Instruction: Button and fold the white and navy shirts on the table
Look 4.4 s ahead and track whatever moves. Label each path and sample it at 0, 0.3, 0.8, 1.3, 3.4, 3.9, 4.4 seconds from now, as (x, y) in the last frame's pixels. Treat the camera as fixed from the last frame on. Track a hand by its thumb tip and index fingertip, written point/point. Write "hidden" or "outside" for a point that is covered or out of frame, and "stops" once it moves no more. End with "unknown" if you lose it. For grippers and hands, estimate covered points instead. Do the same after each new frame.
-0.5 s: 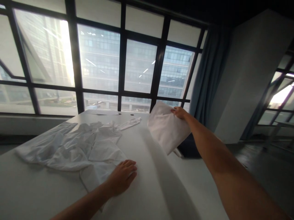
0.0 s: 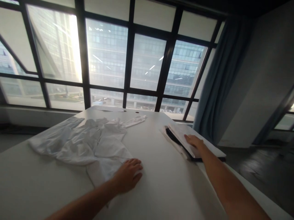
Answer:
white long-sleeved button shirt: (92, 144) (87, 147) (102, 161) (126, 184) (127, 162) (126, 162) (127, 159)
left hand: (141, 175)/(144, 171) (129, 164)/(125, 160) (140, 171)/(141, 174) (115, 156)/(115, 145) (114, 137)/(113, 132) (115, 134)/(115, 131) (124, 127)/(123, 128)
right hand: (185, 134)/(187, 137) (162, 138)/(164, 140) (138, 160)/(138, 154) (174, 196)/(177, 191) unknown

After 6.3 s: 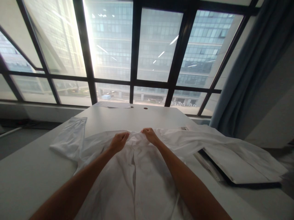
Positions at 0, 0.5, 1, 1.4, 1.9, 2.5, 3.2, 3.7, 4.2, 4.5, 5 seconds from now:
white long-sleeved button shirt: (134, 175) (134, 174) (133, 172) (133, 172) (135, 171) (135, 171) (135, 169) (136, 166) (132, 171) (134, 165) (135, 166)
left hand: (130, 133)/(125, 141) (128, 131)/(127, 134) (125, 130)/(124, 133) (125, 131)/(125, 135) (136, 130)/(135, 131) (140, 136)/(138, 135) (143, 134)/(140, 133) (129, 125)/(129, 124) (116, 140)/(116, 133) (124, 126)/(124, 125) (125, 127)/(124, 127)
right hand: (141, 130)/(146, 135) (139, 127)/(140, 128) (136, 126)/(134, 123) (138, 124)/(139, 123) (148, 131)/(149, 131) (149, 127)/(150, 126) (147, 124)/(146, 123) (146, 128)/(148, 125) (150, 140)/(154, 134) (147, 129)/(148, 126) (145, 126)/(145, 123)

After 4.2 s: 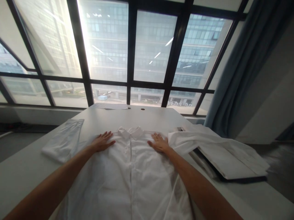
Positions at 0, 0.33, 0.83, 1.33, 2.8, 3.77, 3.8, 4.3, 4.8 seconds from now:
white long-sleeved button shirt: (131, 172) (132, 167) (133, 167) (133, 171) (135, 171) (135, 166) (135, 166) (136, 162) (138, 162)
left hand: (115, 142)/(114, 135) (122, 127)/(122, 126) (123, 129)/(122, 129) (129, 136)/(125, 129) unknown
right hand: (148, 141)/(152, 135) (144, 130)/(146, 127) (143, 127)/(143, 124) (136, 136)/(138, 131) (148, 143)/(150, 139) (146, 143)/(151, 136) (145, 143)/(151, 136) (136, 137)/(139, 136) (141, 135)/(140, 137)

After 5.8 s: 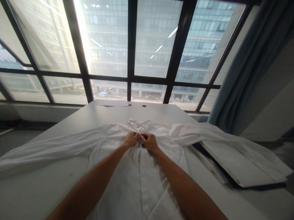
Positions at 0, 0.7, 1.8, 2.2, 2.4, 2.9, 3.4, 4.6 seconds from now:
white long-sleeved button shirt: (139, 165) (139, 165) (139, 166) (139, 164) (139, 163) (140, 172) stops
left hand: (139, 133)/(138, 139) (138, 133)/(139, 139) (138, 135)/(137, 133) (137, 135)/(138, 130) (137, 133)/(137, 128) (137, 143)/(137, 145) (139, 146)/(138, 150) (140, 144)/(140, 150)
right hand: (141, 136)/(138, 137) (139, 135)/(140, 137) (140, 135)/(140, 138) (140, 135)/(143, 129) (142, 132)/(146, 127) (139, 148)/(142, 149) (143, 146)/(142, 150) (141, 146)/(141, 148)

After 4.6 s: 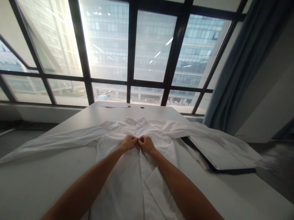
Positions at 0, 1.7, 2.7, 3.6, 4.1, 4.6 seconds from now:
white long-sleeved button shirt: (138, 161) (139, 186) hidden hidden (138, 179) (139, 183)
left hand: (138, 138)/(138, 144) (101, 207)/(84, 214) unknown

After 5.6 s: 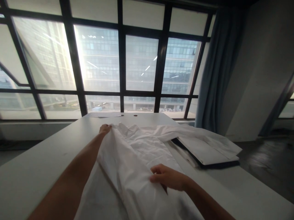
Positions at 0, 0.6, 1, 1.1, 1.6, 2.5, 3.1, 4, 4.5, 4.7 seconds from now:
white long-sleeved button shirt: (131, 168) (132, 170) (131, 176) (131, 177) (124, 182) (124, 182) (124, 182) (120, 186) (118, 189) (120, 190)
left hand: (111, 127)/(110, 129) (115, 131)/(114, 131) (115, 137)/(113, 132) (116, 137)/(115, 132) (114, 139)/(113, 135) (106, 151)/(107, 145) (109, 152)/(110, 145) (120, 157)/(121, 150) (99, 145)/(108, 148) (97, 155)/(105, 152)
right hand: (151, 182)/(152, 184) (167, 194)/(169, 189) (171, 197)/(173, 192) (167, 190)/(168, 185) (136, 188)/(134, 168) (126, 208)/(120, 179) (140, 158)/(140, 152) unknown

